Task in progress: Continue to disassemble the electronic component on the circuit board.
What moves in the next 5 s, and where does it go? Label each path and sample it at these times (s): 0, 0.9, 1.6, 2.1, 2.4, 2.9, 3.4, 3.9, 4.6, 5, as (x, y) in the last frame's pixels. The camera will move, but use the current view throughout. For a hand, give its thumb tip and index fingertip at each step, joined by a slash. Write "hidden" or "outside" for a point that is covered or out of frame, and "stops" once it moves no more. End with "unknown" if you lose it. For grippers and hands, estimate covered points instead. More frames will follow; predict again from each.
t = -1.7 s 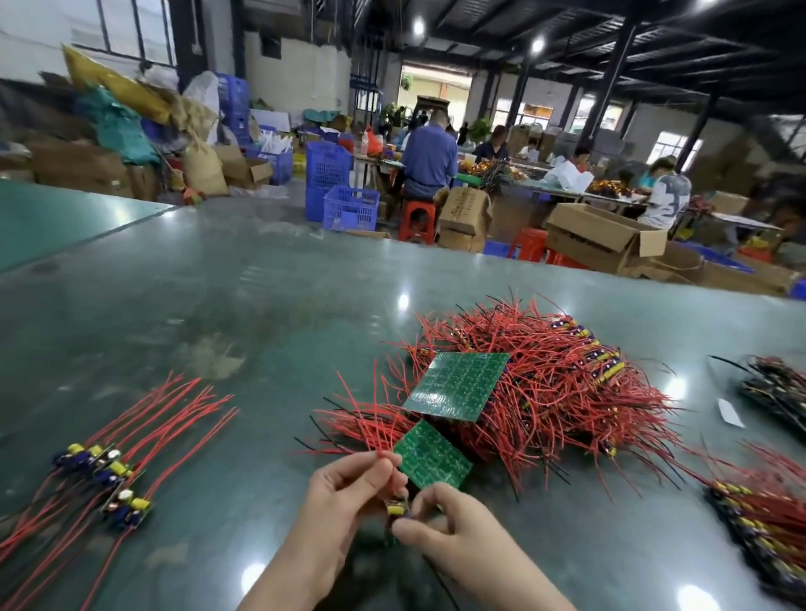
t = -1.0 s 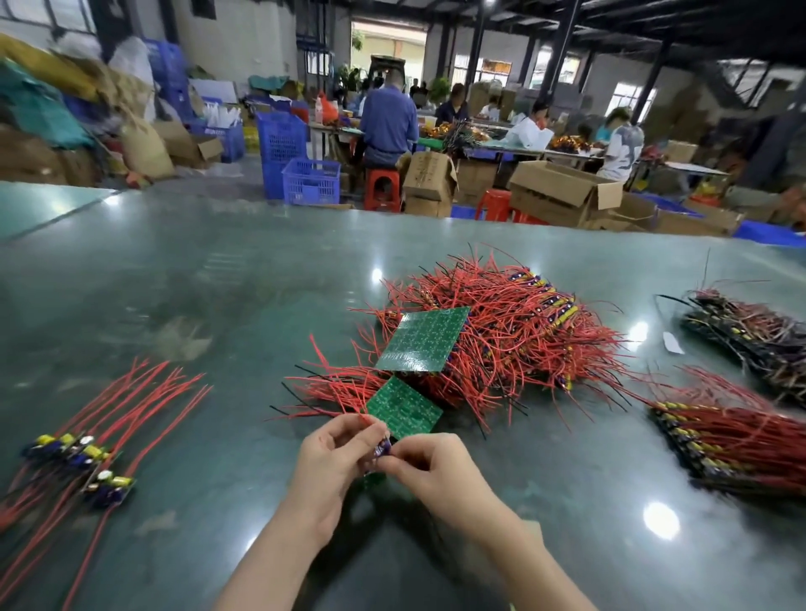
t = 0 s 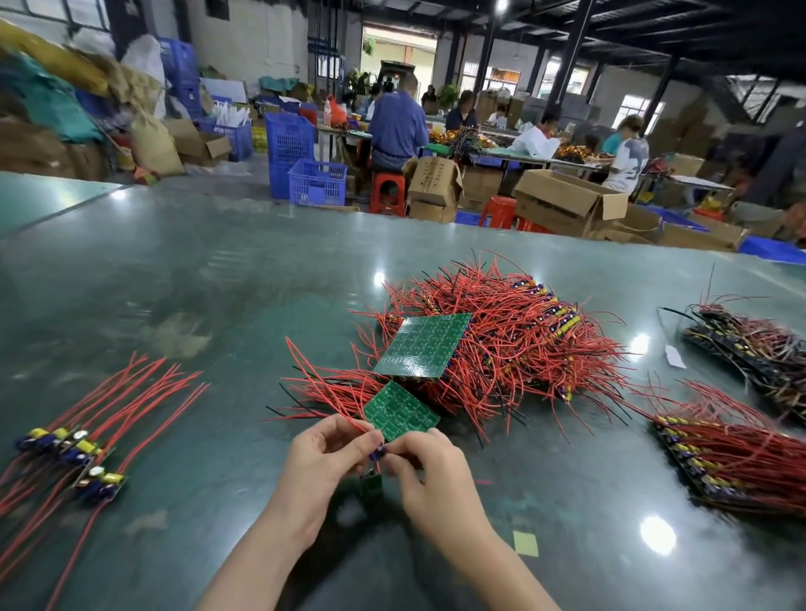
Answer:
small electronic module with red wires: (375, 452) (368, 441) (330, 421) (316, 415) (324, 419) (371, 449) (359, 440) (328, 429) (385, 456) (398, 461)
left hand: (380, 440)/(375, 438) (366, 432)/(359, 425) (324, 410)/(324, 406) (308, 402)/(309, 403) (321, 405)/(333, 408) (367, 437)/(372, 430) (357, 429)/(362, 415) (325, 413)/(324, 408) (408, 480)/(387, 411) (408, 482)/(398, 450)
right hand: (389, 457)/(379, 462) (391, 444)/(381, 464) (398, 446)/(388, 470) (383, 464)/(386, 489) (448, 411)/(378, 516) (372, 465)/(368, 474) (364, 473)/(359, 472) (364, 474)/(359, 477) (379, 454)/(382, 461) (394, 443)/(396, 445)

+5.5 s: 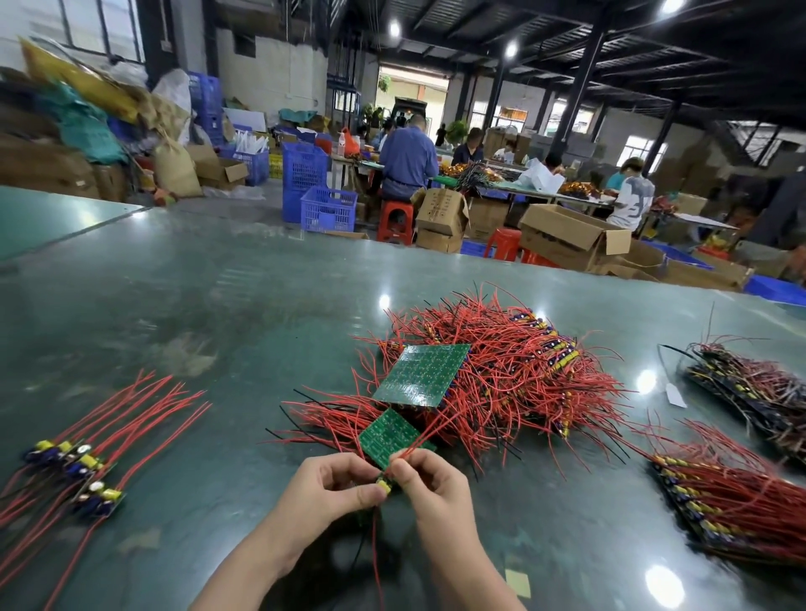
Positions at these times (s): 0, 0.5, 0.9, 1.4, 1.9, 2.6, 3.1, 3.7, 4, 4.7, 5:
small electronic module with red wires: (384, 484) (365, 486) (201, 455) (72, 476) (68, 473) hidden hidden hidden hidden hidden hidden
small electronic module with red wires: (367, 514) (367, 514) (367, 514) (367, 514) (367, 514) (379, 514) (386, 521) (400, 492) (401, 486) (399, 496) (390, 504)
left hand: (388, 499)/(381, 487) (376, 484)/(368, 473) (216, 441)/(213, 440) (105, 482)/(82, 478) (339, 497)/(343, 511) (358, 472)/(377, 473) (353, 490)/(379, 484) (397, 496)/(396, 484) (395, 492)/(394, 483) (402, 516)/(396, 503) (403, 502)/(395, 499)
right hand: (388, 465)/(391, 476) (436, 436)/(425, 429) (425, 458)/(413, 446) (378, 484)/(369, 460) (385, 475)/(392, 491) (395, 485)/(370, 475) (385, 548)/(371, 536) (389, 474)/(384, 466) (394, 471)/(387, 463) (393, 460)/(387, 463) (395, 463)/(391, 468)

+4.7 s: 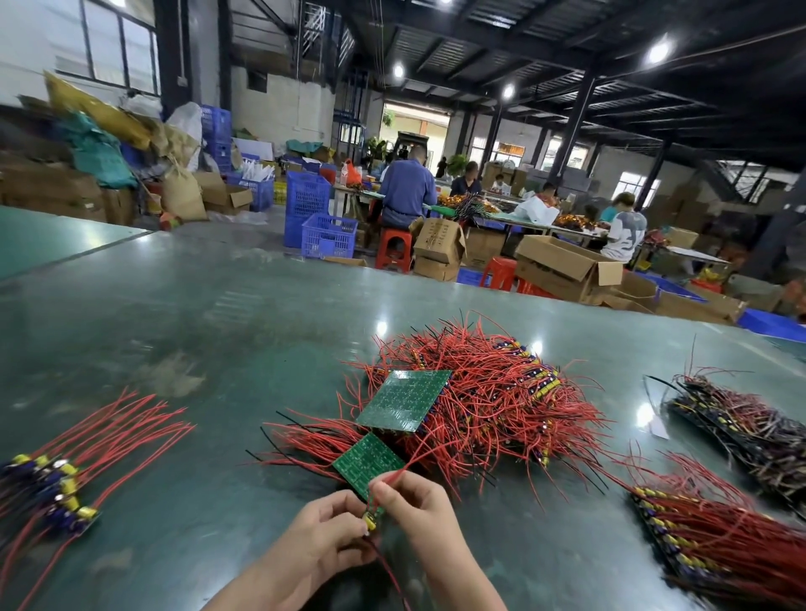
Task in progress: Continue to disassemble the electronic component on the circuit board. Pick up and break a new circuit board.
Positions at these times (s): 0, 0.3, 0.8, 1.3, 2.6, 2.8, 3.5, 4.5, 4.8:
small electronic module with red wires: (370, 520) (361, 528) (344, 526) (349, 537) (332, 484) (318, 474) hidden (91, 484) (91, 484)
green circuit board with red wires: (369, 465) (369, 465) (369, 465) (369, 465) (369, 465) (369, 465) (371, 471) (361, 516) (367, 537)
left hand: (372, 540)/(367, 527) (373, 526)/(365, 522) (367, 520)/(359, 515) (372, 524)/(350, 523) (328, 482)/(318, 434) (317, 470)/(307, 429) (191, 455)/(167, 390) (339, 508)/(330, 489) (340, 520)/(320, 470)
right hand: (365, 483)/(361, 487) (369, 486)/(365, 491) (366, 486)/(362, 494) (381, 482)/(372, 486) (339, 506)/(324, 531) (340, 509)/(322, 535) (352, 509)/(408, 467) (362, 500)/(371, 480) (379, 506)/(374, 512)

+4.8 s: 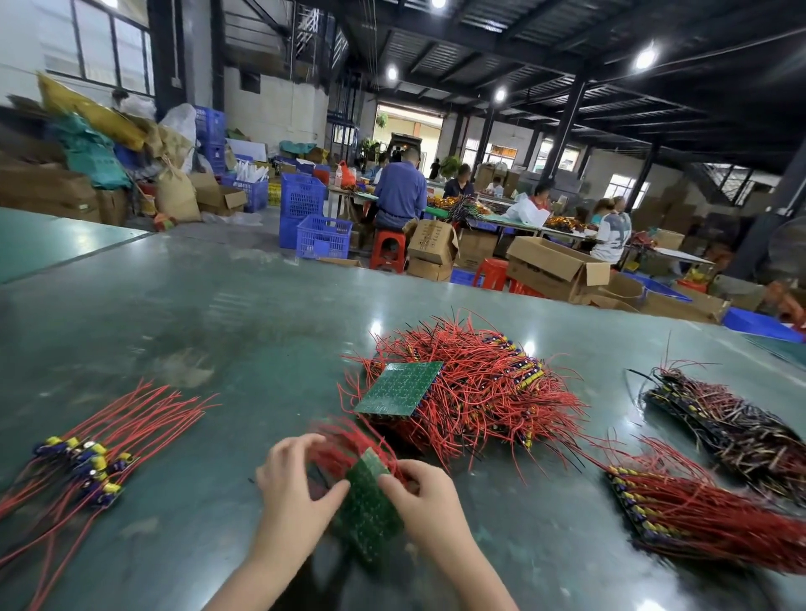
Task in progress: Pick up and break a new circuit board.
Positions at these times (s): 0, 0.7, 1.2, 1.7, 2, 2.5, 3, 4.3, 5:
green circuit board with red wires: (369, 504) (358, 473) (358, 478) (361, 481) (362, 484) (360, 460) (356, 460) (357, 486) (338, 475)
left hand: (344, 491)/(327, 448) (354, 490)/(345, 453) (357, 493)/(348, 461) (359, 497)/(350, 464) (360, 498)/(352, 468) (355, 477)/(344, 447) (350, 476)/(338, 444) (355, 499)/(347, 468) (351, 486)/(338, 464)
right hand: (379, 477)/(375, 482) (375, 477)/(365, 465) (374, 477)/(368, 481) (375, 484)/(378, 488) (377, 486)/(382, 484) (379, 472)/(411, 439) (379, 469)/(388, 449) (368, 487)/(365, 483) (379, 476)/(392, 498)

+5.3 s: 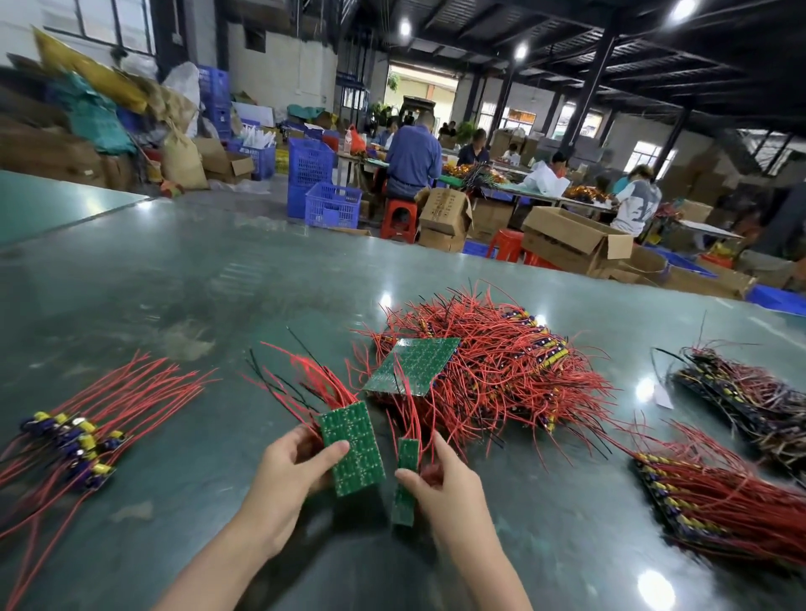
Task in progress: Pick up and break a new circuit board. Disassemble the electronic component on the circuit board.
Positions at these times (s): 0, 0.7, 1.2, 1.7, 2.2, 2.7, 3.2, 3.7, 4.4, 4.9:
green circuit board with red wires: (353, 447) (321, 421) stops
narrow green circuit board strip with wires: (405, 481) (401, 447) (373, 444) (356, 444) (353, 457) (342, 438) (361, 475) (367, 486) (375, 497) (374, 493)
small electronic module with red wires: hidden hidden hidden hidden hidden (421, 440) (395, 442) (374, 451) (384, 452) (383, 448)
left hand: (346, 448)/(344, 429) (361, 440)/(358, 424) (362, 453)/(340, 430) (370, 471)/(338, 417) (368, 464)/(337, 438) (340, 440)/(331, 415) (376, 463)/(354, 458) (365, 443)/(375, 453) (372, 450)/(384, 460) (373, 444)/(378, 458)
right hand: (394, 467)/(427, 420) (393, 453)/(400, 416) (391, 459)/(381, 438) (383, 465)/(365, 449) (381, 463)/(381, 478) (416, 441)/(414, 424) (390, 456)/(392, 444) (383, 460)/(378, 451) (397, 445)/(395, 441) (399, 446)/(398, 444)

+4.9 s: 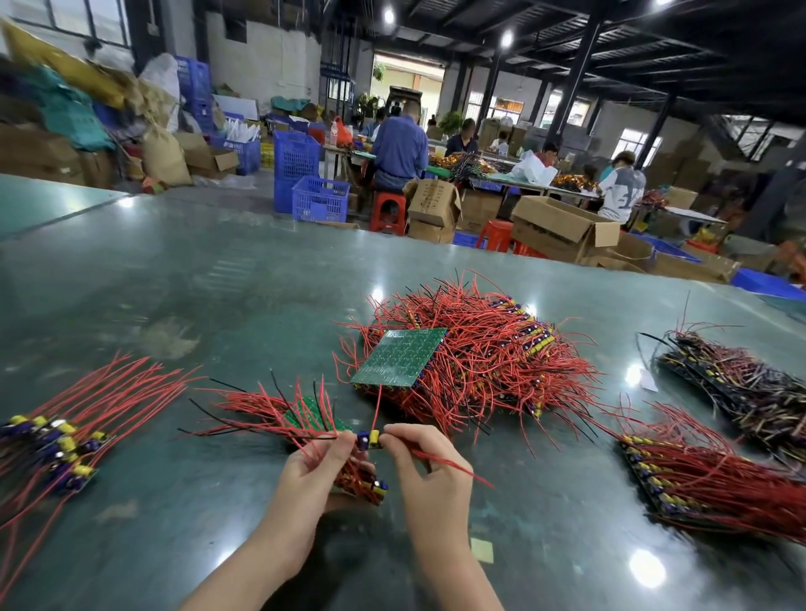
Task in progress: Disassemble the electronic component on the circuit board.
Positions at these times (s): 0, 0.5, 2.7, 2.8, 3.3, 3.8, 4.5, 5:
narrow green circuit board strip with wires: (359, 484) (356, 477) (351, 438) (349, 435) (355, 449) (344, 448) (318, 472) (342, 475)
small electronic module with red wires: (368, 440) (361, 438) (115, 452) stops
small electronic module with red wires: hidden hidden hidden hidden hidden hidden (441, 447) (387, 450)
left hand: (357, 435)/(364, 450) (345, 431)/(361, 442) (345, 447)/(344, 404) (343, 443)/(336, 401) (361, 461)/(351, 430) (356, 457)/(342, 429) (325, 423)/(311, 386) (393, 475)/(376, 454)
right hand: (384, 437)/(382, 434) (384, 436)/(383, 432) (402, 435)/(373, 390) (405, 455)/(374, 414) (375, 462)/(359, 435) (362, 456)/(359, 444) (439, 458)/(443, 436) (386, 434)/(366, 427)

